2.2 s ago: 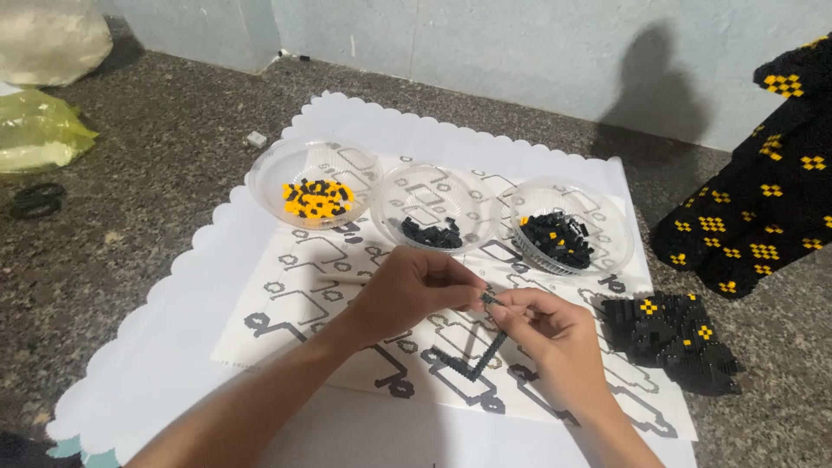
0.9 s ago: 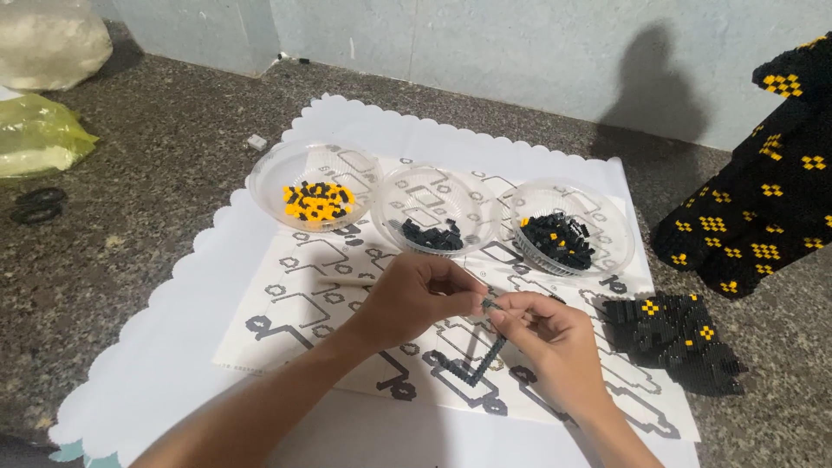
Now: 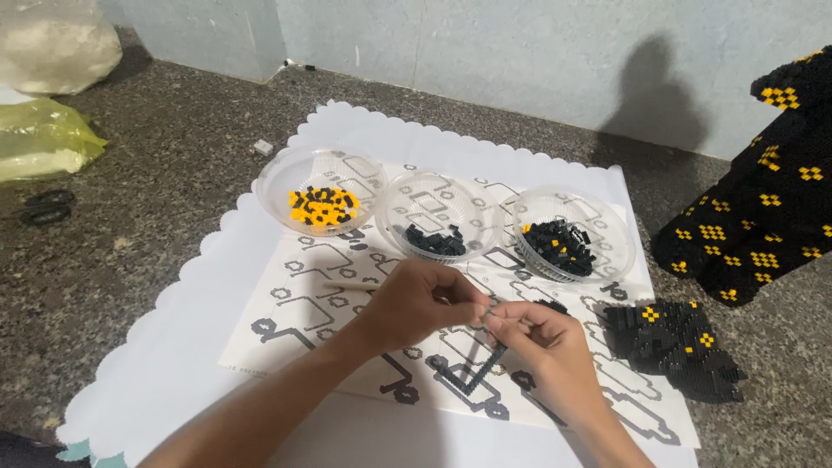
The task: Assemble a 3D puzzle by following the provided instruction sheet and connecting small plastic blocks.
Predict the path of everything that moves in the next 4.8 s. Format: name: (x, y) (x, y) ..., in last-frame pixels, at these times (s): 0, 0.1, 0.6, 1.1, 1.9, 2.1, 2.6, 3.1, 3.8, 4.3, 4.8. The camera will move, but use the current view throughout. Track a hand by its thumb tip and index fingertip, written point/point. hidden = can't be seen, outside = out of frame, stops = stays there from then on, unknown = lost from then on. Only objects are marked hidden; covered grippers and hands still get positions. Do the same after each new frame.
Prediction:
U-shaped black block assembly: (486, 367) (482, 364) (486, 359) stops
small white plastic hammer: (352, 287) (352, 287) (352, 287) (352, 287) (352, 287) (352, 287) (352, 287) (352, 287) (421, 288) (465, 289) (476, 291)
left hand: (482, 310)/(484, 305) (483, 309)/(485, 308) (485, 305)/(489, 301) (482, 294)/(493, 284) (483, 293)/(494, 286) (482, 293)/(494, 284) (483, 295)/(494, 291) (483, 293)/(495, 288) (408, 291)/(405, 282) (459, 284)/(441, 308) (471, 291)/(442, 311)
right hand: (491, 320)/(484, 325) (491, 320)/(482, 321) (497, 316)/(488, 314) (503, 314)/(496, 307) (504, 315)/(494, 304) (502, 316)/(493, 306) (504, 319)/(494, 308) (503, 316)/(493, 309) (485, 315)/(482, 302) stops

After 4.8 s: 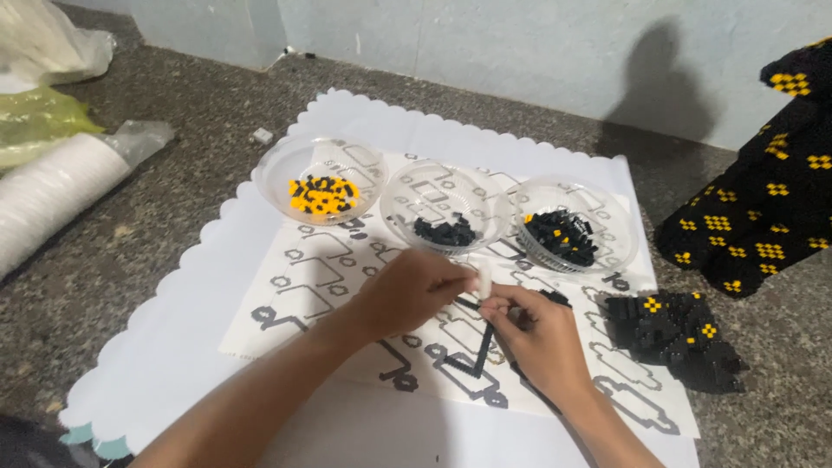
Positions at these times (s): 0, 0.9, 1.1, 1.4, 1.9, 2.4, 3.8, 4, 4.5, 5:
U-shaped black block assembly: (486, 344) (486, 343) (489, 345) (488, 344) (487, 344) (489, 344) (485, 285) (490, 284) (499, 280) (497, 282)
small white plastic hammer: (478, 281) (471, 295) (475, 285) (485, 281) (468, 292) (478, 277) (432, 301) stops
left hand: (473, 281)/(444, 301) (465, 296)/(439, 311) (469, 287)/(458, 305) (481, 285)/(481, 303) (463, 292)/(442, 313) (478, 283)/(457, 306) (452, 250)/(457, 243) (449, 245)/(458, 235) (455, 273)/(415, 273) (445, 277)/(452, 239)
right hand: (487, 312)/(481, 294) (487, 310)/(483, 290) (489, 312)/(484, 293) (488, 312)/(485, 297) (489, 311)/(484, 289) (490, 312)/(485, 297) (531, 287)/(534, 264) (536, 287)/(538, 269) (546, 282)/(546, 266) (546, 282)/(545, 268)

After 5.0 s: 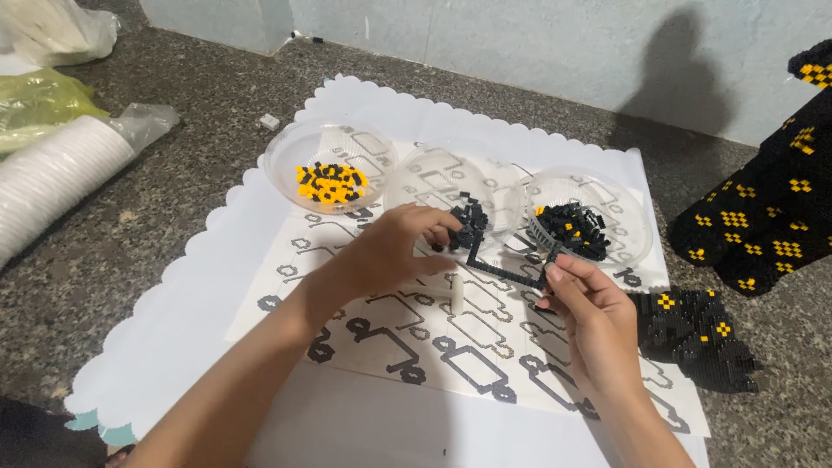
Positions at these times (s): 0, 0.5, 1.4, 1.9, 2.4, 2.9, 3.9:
U-shaped black block assembly: (504, 274) (498, 281) (475, 315) stops
left hand: (451, 268)/(459, 230) (448, 219)/(455, 215) (505, 281)/(506, 273) (502, 280)/(512, 267) (500, 281)/(509, 264) (503, 293)/(508, 278) (506, 293)/(511, 262)
right hand: (554, 276)/(553, 261) (546, 278)/(546, 263) (516, 293)/(515, 285) (519, 290)/(515, 287) (516, 288)/(508, 281) (515, 292)/(508, 276) (517, 287)/(516, 272)

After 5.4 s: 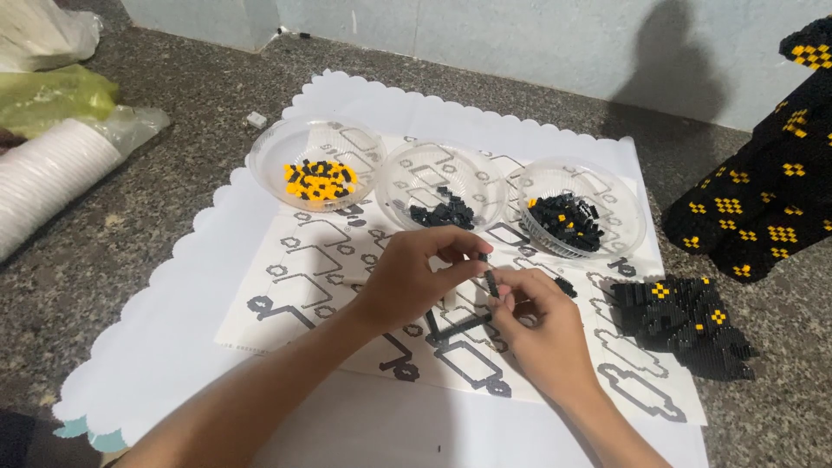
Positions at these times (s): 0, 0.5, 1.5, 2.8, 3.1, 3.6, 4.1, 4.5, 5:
U-shaped black block assembly: (462, 326) (455, 316) (457, 326) (455, 331) (454, 331) (474, 334) (496, 354) stops
small white plastic hammer: (447, 299) (447, 299) (447, 299) (447, 299) (447, 299) (447, 299) (453, 287) (483, 258) (477, 267)
left hand: (484, 266)/(486, 255) (479, 269)/(485, 264) (479, 267)/(487, 266) (478, 268)/(487, 267) (477, 269)/(486, 266) (454, 276)/(462, 259) (442, 275)/(432, 283) (472, 258)/(480, 259) (475, 269)/(474, 278)
right hand: (499, 303)/(487, 281) (484, 300)/(475, 286) (484, 301)/(473, 289) (482, 304)/(471, 287) (481, 303)/(472, 288) (494, 304)/(486, 276) stops

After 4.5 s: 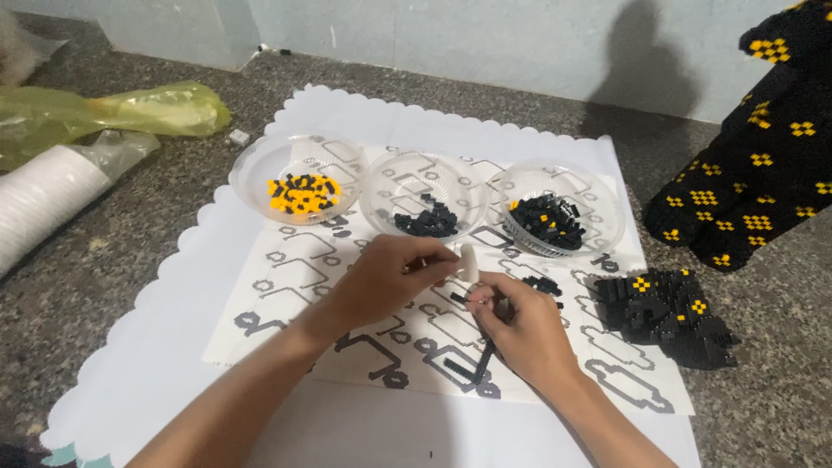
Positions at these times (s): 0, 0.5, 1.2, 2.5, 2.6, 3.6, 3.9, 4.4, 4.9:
U-shaped black block assembly: (485, 358) (486, 358) (486, 358) (487, 360) (486, 358) (486, 355) (486, 358) (457, 320) (457, 324)
small white plastic hammer: (462, 264) (456, 273) (449, 285) (458, 284) (454, 284) (449, 273) (438, 272) hidden hidden
left hand: (451, 265)/(460, 265) (455, 275)/(455, 283) (449, 281)/(449, 290) (461, 288)/(462, 296) (454, 281)/(419, 307) (448, 276)/(446, 290) (430, 278)/(440, 273) (445, 258)/(448, 251) (457, 276)/(462, 269)
right hand: (475, 313)/(469, 293) (475, 310)/(468, 285) (471, 306)/(465, 283) (469, 308)/(463, 291) (475, 307)/(467, 284) (471, 306)/(465, 285) (468, 308)/(462, 285) (489, 284)/(488, 262) (471, 296)/(474, 287)

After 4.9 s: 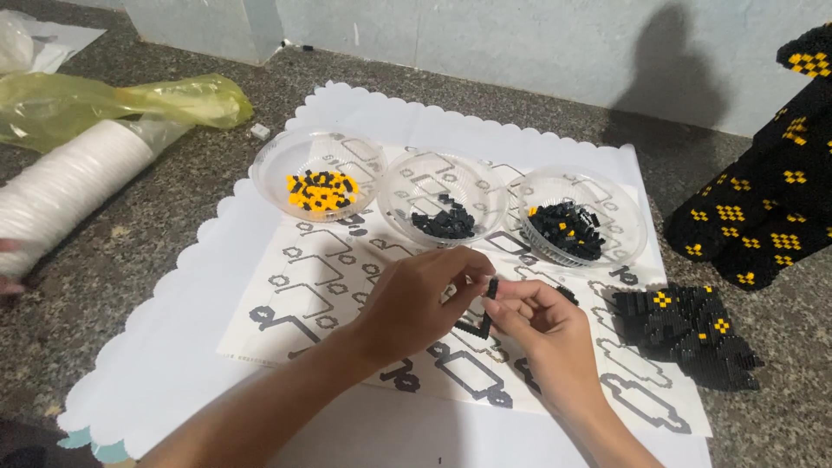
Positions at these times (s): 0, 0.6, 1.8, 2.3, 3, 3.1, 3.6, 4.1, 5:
U-shaped black block assembly: (477, 330) (477, 332) (475, 333) (478, 333) (460, 317) (462, 317) (455, 326) (453, 330) (451, 333)
left hand: (481, 283)/(486, 276) (479, 292)/(482, 280) (482, 284)/(489, 275) (484, 286)/(489, 283) (433, 234)/(419, 243) (435, 236)/(419, 248) (418, 249)/(440, 243) (424, 272)/(444, 243) (424, 275)/(444, 249)

